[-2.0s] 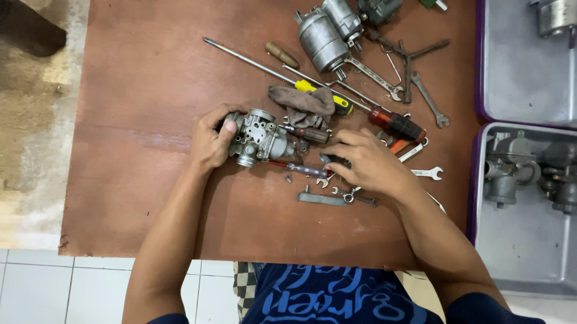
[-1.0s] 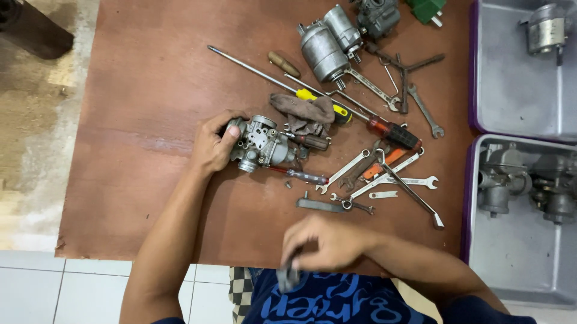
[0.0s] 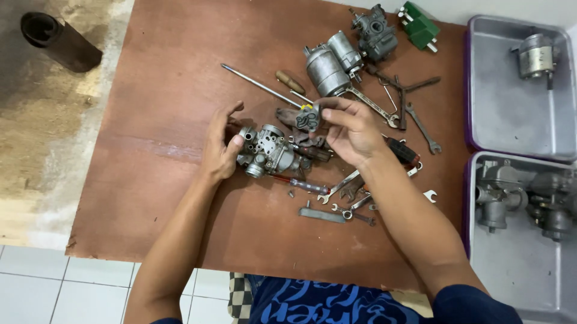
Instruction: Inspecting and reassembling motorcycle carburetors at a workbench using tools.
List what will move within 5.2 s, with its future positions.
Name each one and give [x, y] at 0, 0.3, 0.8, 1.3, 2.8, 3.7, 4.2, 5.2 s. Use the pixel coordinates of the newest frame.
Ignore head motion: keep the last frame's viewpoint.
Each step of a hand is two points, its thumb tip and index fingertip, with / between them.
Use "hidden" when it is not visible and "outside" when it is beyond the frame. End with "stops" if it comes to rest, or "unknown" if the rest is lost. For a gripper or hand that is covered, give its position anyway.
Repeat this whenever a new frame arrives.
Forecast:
small metal carburetor cover: [308, 119] [283, 117] [251, 129] [252, 132] [241, 120] [236, 117] [245, 128] [269, 131]
dirty brown rag: [293, 121] [293, 121] hidden hidden hidden [282, 121] [254, 103] [254, 103]
left hand: [243, 139]/[241, 101] [250, 151]/[248, 114] [259, 141]/[251, 116] [252, 134]/[249, 126] [238, 127]/[239, 124] [234, 124]/[235, 117] [246, 131]/[245, 120] [239, 132]/[239, 109]
right hand: [326, 113]/[319, 102] [299, 111]/[291, 100] [264, 120]/[259, 110] [256, 121]/[250, 115] [254, 118]/[247, 114] [276, 99]/[267, 99] [258, 135]/[245, 117] [281, 136]/[271, 121]

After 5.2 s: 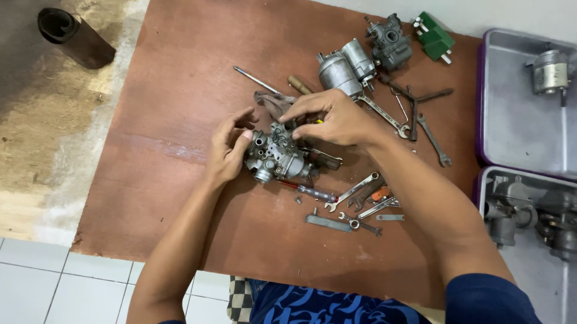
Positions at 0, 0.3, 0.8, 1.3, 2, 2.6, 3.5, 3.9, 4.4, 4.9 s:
small metal carburetor cover: [282, 132] [289, 134] [288, 134] [277, 140] [273, 144] [276, 146] [279, 150] [280, 150] hidden hidden
left hand: [251, 132]/[253, 108] [245, 130]/[262, 117] [250, 134]/[268, 126] stops
right hand: [294, 138]/[285, 122] [301, 138]/[289, 123] [296, 131]/[287, 125] [285, 138]/[291, 136] [276, 144]/[287, 141] [277, 150]/[288, 145] [313, 196]/[318, 196] [310, 204]/[308, 204] [271, 153]/[276, 151] [268, 155]/[271, 146]

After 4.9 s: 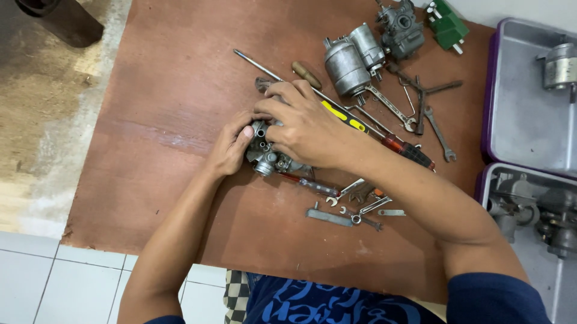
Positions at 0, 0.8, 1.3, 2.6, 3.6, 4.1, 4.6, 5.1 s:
small screw: [316, 205] [316, 205] [316, 205] [316, 205] [314, 161] [312, 137] [288, 137] [288, 137]
right hand: [270, 145]/[274, 137] [273, 134]/[280, 133] [276, 140]/[278, 132] [342, 276]/[344, 272] [320, 207]/[316, 209] [316, 142]/[311, 136] [293, 139]/[289, 136] [293, 139]/[286, 136]

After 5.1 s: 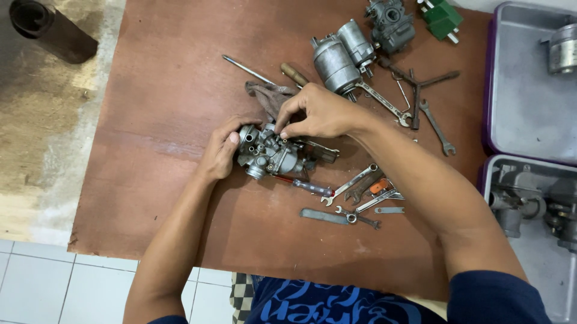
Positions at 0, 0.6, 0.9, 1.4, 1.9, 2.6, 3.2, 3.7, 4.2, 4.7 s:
silver carburetor body: [269, 151] [269, 153] [268, 152] [269, 152] [268, 156] [266, 157] [265, 157] [264, 156] [259, 158] [258, 159]
short brown-handled screwdriver: [319, 154] [319, 154] [308, 150] [342, 125] [301, 126] [277, 137] [266, 147] [266, 147] [267, 160] [270, 158]
right hand: [284, 138]/[277, 136] [290, 131]/[286, 130] [324, 163]/[333, 150] [345, 129]/[340, 111] [301, 129]/[310, 95] [272, 145]/[269, 123] [265, 149]/[252, 130] [260, 151]/[248, 128] [260, 160]/[247, 142] [260, 158]/[245, 136]

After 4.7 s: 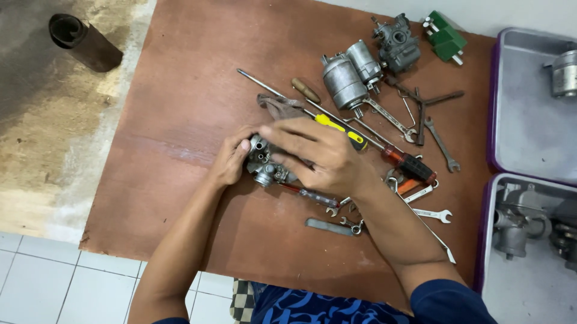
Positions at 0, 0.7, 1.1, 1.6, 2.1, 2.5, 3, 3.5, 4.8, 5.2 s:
short brown-handled screwdriver: [282, 152] [280, 158] [281, 154] [281, 159] [282, 159] [281, 155] [287, 152] [300, 124] [300, 142] [302, 145]
right hand: [271, 157]/[259, 135] [273, 160]/[259, 146] [270, 159]/[257, 136] [270, 163]/[257, 146] [269, 164]/[254, 143] [263, 161]/[253, 137] [265, 159]/[260, 133] [286, 130]/[289, 108] [285, 146]/[278, 128] [288, 151]/[281, 130]

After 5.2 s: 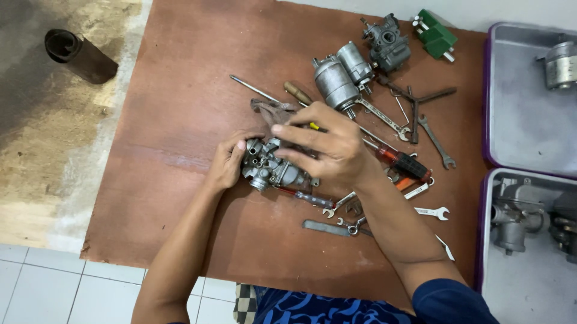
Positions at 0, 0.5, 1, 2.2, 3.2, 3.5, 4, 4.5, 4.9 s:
small metal carburetor cover: [271, 156] hidden hidden [281, 156] [280, 156] [280, 157] [280, 157] [285, 158] [285, 158]
short brown-handled screwdriver: [294, 147] [296, 147] [293, 148] [305, 148] [302, 149] [302, 147] [302, 144] [307, 142] [310, 143]
left hand: [242, 141]/[262, 135] [243, 139]/[262, 132] [242, 140]/[262, 135] [272, 169]/[265, 140] [270, 169]/[263, 142] [268, 169]/[263, 144] [270, 172]/[261, 145] stops
right hand: [280, 153]/[272, 133] [281, 155]/[273, 134] [279, 155]/[273, 134] [323, 153]/[307, 136] [312, 153]/[314, 131] [307, 154]/[307, 128] [303, 153]/[303, 125] [301, 150]/[320, 127] [316, 157]/[314, 126]

